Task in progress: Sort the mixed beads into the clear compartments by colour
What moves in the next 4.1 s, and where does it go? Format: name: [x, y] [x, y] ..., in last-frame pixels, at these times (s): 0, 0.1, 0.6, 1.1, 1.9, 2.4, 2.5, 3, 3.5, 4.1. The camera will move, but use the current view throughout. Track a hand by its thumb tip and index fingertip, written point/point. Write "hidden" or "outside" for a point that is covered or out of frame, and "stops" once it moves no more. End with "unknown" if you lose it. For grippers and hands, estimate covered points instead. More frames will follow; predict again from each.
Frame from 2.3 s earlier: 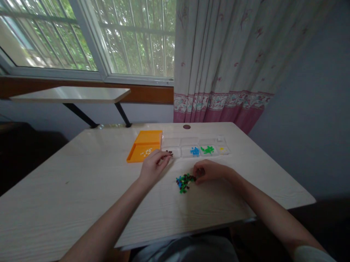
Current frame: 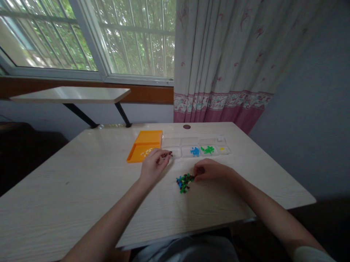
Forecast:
brown bead: [194, 177] [194, 176] [195, 173] [193, 165] [186, 169] [172, 153] [172, 153] [170, 152] hidden hidden
brown bead: hidden hidden hidden hidden hidden hidden hidden [192, 177] [188, 168] [186, 169]
left hand: [169, 156]/[170, 154] [169, 157]/[170, 154] [165, 153]/[165, 151] [169, 157]/[170, 156] [183, 171]/[185, 171] [169, 156]/[171, 154] [170, 156]/[171, 154] [168, 154]/[168, 154] [179, 166]/[180, 166] [183, 170]/[185, 169]
right hand: [197, 181]/[197, 178] [197, 179]/[196, 178] [197, 173]/[195, 173] [195, 165]/[194, 165] [188, 172]/[189, 170] [197, 179]/[195, 177] [196, 180]/[195, 178] [197, 177]/[194, 178] [189, 169]/[190, 170] [186, 170]/[187, 172]

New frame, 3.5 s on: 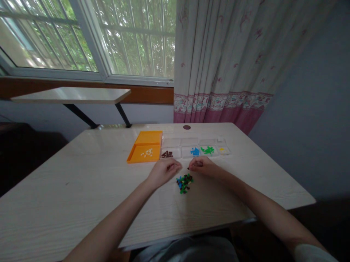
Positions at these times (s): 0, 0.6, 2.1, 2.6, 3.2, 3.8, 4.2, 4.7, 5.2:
brown bead: [188, 168] [185, 169] [170, 153] hidden hidden hidden hidden hidden hidden
brown bead: hidden hidden [190, 172] [189, 168] [186, 168] [174, 155] [174, 154] [168, 150] hidden
left hand: [179, 166]/[180, 167] [183, 170]/[185, 170] [168, 154]/[168, 153] [173, 162]/[176, 161] [185, 171]/[185, 170] [172, 157]/[173, 155] [172, 157]/[173, 154] [166, 152]/[166, 150] [185, 169]/[186, 169]
right hand: [189, 169]/[190, 170] [186, 170]/[187, 172] [192, 172]/[191, 173] [190, 170]/[191, 168] [186, 171]/[189, 170] [194, 177]/[193, 176] [195, 176]/[192, 176] [195, 174]/[193, 174] [188, 167]/[188, 166]

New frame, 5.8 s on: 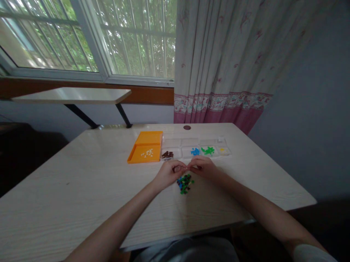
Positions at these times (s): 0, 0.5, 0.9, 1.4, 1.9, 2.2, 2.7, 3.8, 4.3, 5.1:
small white bead: [188, 167] [187, 167] [187, 168] [172, 154] [168, 152] [148, 151] hidden hidden hidden hidden
green bead: hidden hidden hidden hidden hidden [192, 181] [189, 172] [184, 167] [187, 164] [198, 152]
left hand: [186, 169]/[187, 169] [186, 168]/[186, 167] [185, 169]/[186, 170] [171, 156]/[172, 156] [168, 155]/[168, 154] [148, 153]/[147, 153] [158, 155]/[159, 154] [180, 170]/[182, 168] [180, 172]/[180, 169] [174, 177]/[176, 180]
right hand: [189, 169]/[188, 169] [189, 168]/[188, 168] [188, 168]/[187, 168] [196, 189]/[195, 181] [195, 185]/[194, 182] [195, 184]/[194, 182] [190, 171]/[189, 171] [187, 168]/[185, 166] [189, 166]/[187, 164] [199, 155]/[197, 153]

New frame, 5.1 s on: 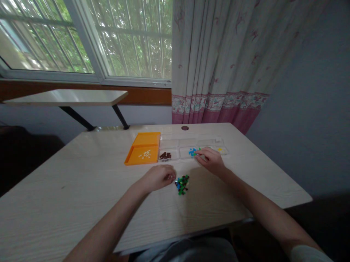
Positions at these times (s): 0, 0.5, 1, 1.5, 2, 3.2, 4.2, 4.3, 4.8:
green bead: [196, 153] [206, 146] hidden hidden hidden hidden hidden hidden hidden
green bead: hidden hidden hidden [182, 168] [192, 158] [206, 147] hidden hidden hidden
blue bead: hidden hidden hidden hidden hidden [175, 175] [182, 169] [187, 163] [191, 156]
left hand: [172, 178]/[174, 181] [173, 175]/[174, 178] [182, 166]/[181, 169] [183, 168]/[182, 171] [178, 177]/[180, 180] [172, 174]/[175, 174] [178, 171]/[179, 171] [177, 173]/[180, 173] [180, 177]/[185, 178]
right hand: [197, 156]/[195, 154] [208, 148]/[206, 146] [190, 163]/[188, 162] [185, 170]/[184, 169] [193, 160]/[192, 161] [208, 147]/[207, 146] [186, 170]/[185, 170] [189, 165]/[188, 165] [193, 159]/[191, 159]

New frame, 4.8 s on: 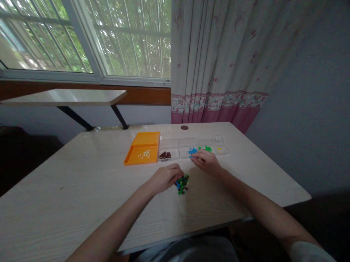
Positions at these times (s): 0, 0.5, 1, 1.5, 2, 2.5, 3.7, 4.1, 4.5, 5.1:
blue bead: [191, 156] [191, 156] [196, 147] hidden hidden hidden hidden hidden hidden hidden
small bead: hidden hidden [180, 172] [182, 170] [183, 168] [175, 160] [161, 152] hidden hidden hidden
brown bead: hidden hidden hidden hidden hidden hidden hidden [188, 175] [184, 170] [178, 162]
left hand: [180, 176]/[184, 177] [178, 175]/[182, 177] [177, 172]/[179, 173] [178, 172]/[180, 173] [180, 171]/[181, 171] [171, 163]/[173, 162] [160, 153]/[160, 153] [173, 165]/[174, 165] [181, 172]/[183, 172] [175, 163]/[177, 163]
right hand: [192, 159]/[191, 158] [193, 158]/[191, 158] [198, 150]/[195, 147] [185, 172]/[183, 171] [185, 171]/[184, 171] [189, 173]/[188, 173] [192, 178]/[190, 176] [192, 175]/[190, 176] [186, 169]/[187, 173] [189, 174]/[188, 174]

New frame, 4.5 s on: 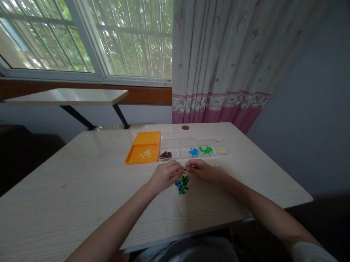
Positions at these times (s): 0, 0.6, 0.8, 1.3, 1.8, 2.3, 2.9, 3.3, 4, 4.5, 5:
brown bead: [185, 170] [179, 162] [175, 157] [164, 149] hidden hidden hidden hidden hidden hidden hidden
green bead: hidden hidden hidden hidden hidden [186, 167] [183, 168] [185, 166] [194, 156] [205, 146] hidden
left hand: [182, 172]/[184, 172] [176, 163]/[178, 162] [173, 159]/[174, 159] [163, 152]/[162, 153] [162, 153]/[160, 156] [174, 162]/[175, 162] [180, 169]/[182, 169] [180, 169]/[183, 169] [179, 174]/[183, 175] [176, 167]/[178, 168] [179, 165]/[180, 167]
right hand: [186, 169]/[187, 173] [190, 174]/[189, 174] [192, 178]/[188, 176] [192, 173]/[189, 174] [192, 175]/[190, 175] [189, 167]/[187, 168] [186, 169]/[185, 168] [188, 165]/[187, 165] [195, 158]/[193, 157] [207, 147]/[206, 146] [186, 168]/[184, 167]

